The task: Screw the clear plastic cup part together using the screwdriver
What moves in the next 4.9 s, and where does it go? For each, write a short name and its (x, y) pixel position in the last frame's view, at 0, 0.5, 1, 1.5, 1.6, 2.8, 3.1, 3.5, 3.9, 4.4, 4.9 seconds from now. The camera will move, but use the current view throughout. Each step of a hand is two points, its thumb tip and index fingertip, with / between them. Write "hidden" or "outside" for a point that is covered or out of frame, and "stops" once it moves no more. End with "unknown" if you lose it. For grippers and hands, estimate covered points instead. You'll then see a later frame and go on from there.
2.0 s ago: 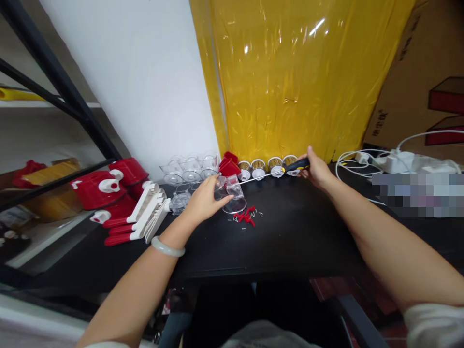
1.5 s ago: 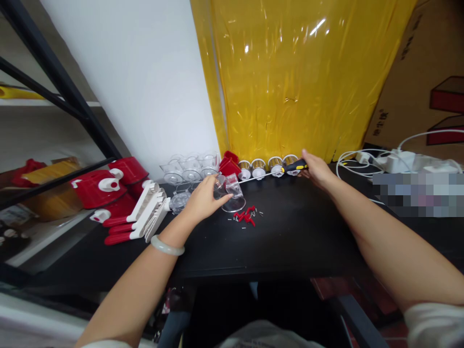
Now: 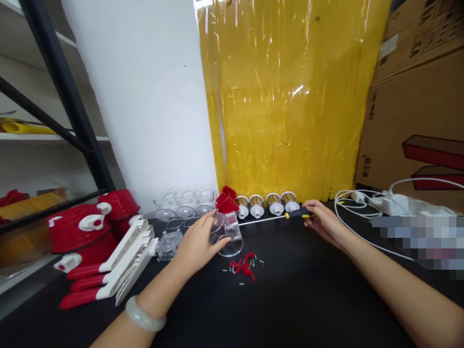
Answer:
right hand: (303, 208)/(307, 208) (307, 207)/(308, 206) (306, 208)/(306, 207) (308, 208)/(307, 205) (308, 201)/(304, 209) (308, 208)/(306, 206) (304, 205)/(304, 211) (305, 201)/(303, 212) (307, 203)/(304, 208) (311, 199)/(306, 207) (307, 199)/(305, 210)

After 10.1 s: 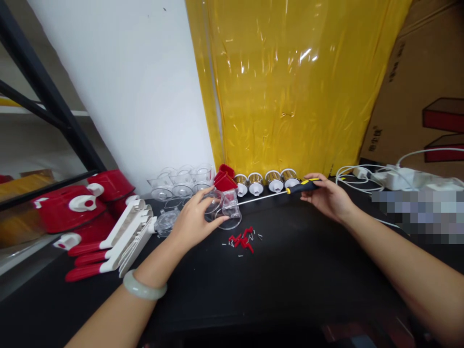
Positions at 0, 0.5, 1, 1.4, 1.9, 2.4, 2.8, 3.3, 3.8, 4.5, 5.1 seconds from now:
right hand: (312, 177)/(308, 178) (319, 169)/(309, 180) (318, 169)/(309, 183) (314, 171)/(307, 181) (311, 173)/(307, 182) (314, 170)/(305, 182) (318, 171)/(307, 180) (318, 172)/(309, 181) (314, 174)/(309, 180) unknown

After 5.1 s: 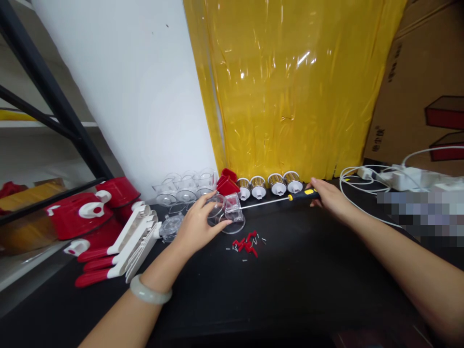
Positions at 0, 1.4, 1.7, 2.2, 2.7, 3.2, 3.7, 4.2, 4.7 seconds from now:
right hand: (310, 176)/(307, 189) (311, 177)/(308, 188) (318, 175)/(311, 182) (314, 178)/(313, 181) (316, 176)/(312, 182) stops

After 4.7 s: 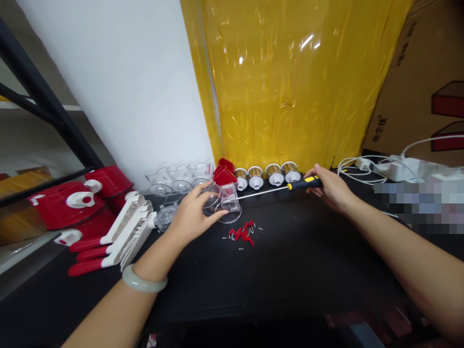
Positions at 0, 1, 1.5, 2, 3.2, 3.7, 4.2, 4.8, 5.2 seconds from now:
black and yellow screwdriver: (290, 186) (290, 185) (290, 184) (290, 185) (291, 184) (297, 186) (282, 195) (283, 202) (283, 202)
right hand: (312, 166)/(309, 176) (309, 170)/(309, 176) (309, 172)/(310, 174) (308, 170)/(309, 175) (309, 171)/(311, 175) (315, 174)/(314, 176) (295, 196)/(296, 190) (238, 221)/(230, 180) (242, 220)/(235, 180)

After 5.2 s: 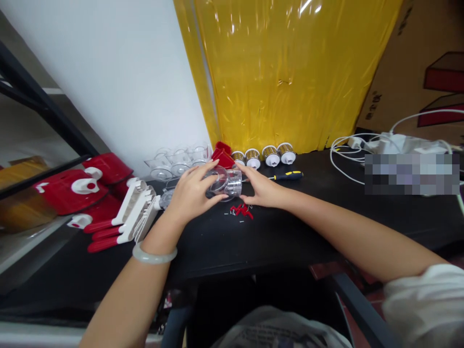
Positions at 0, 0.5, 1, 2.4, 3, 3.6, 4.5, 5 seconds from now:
clear plastic cup body: (222, 182) (222, 182) (223, 184) (213, 173) (211, 177) (213, 177) (216, 176) (210, 172)
small clear plastic base piece: (237, 182) (238, 182) (238, 184) (244, 186) (249, 174) (247, 177) (243, 188) (238, 190)
left hand: (225, 195)/(222, 179) (226, 194)/(222, 177) (227, 195)/(223, 177) (216, 183)/(207, 170) (211, 176)/(201, 177) (213, 176)/(204, 180) (232, 190)/(222, 175) (243, 200)/(237, 174)
right hand: (240, 197)/(232, 161) (241, 197)/(232, 161) (243, 195)/(233, 164) (242, 198)/(245, 181) (249, 178)/(253, 171) (246, 181)/(249, 177) (245, 173)/(246, 181) (241, 177)/(246, 182)

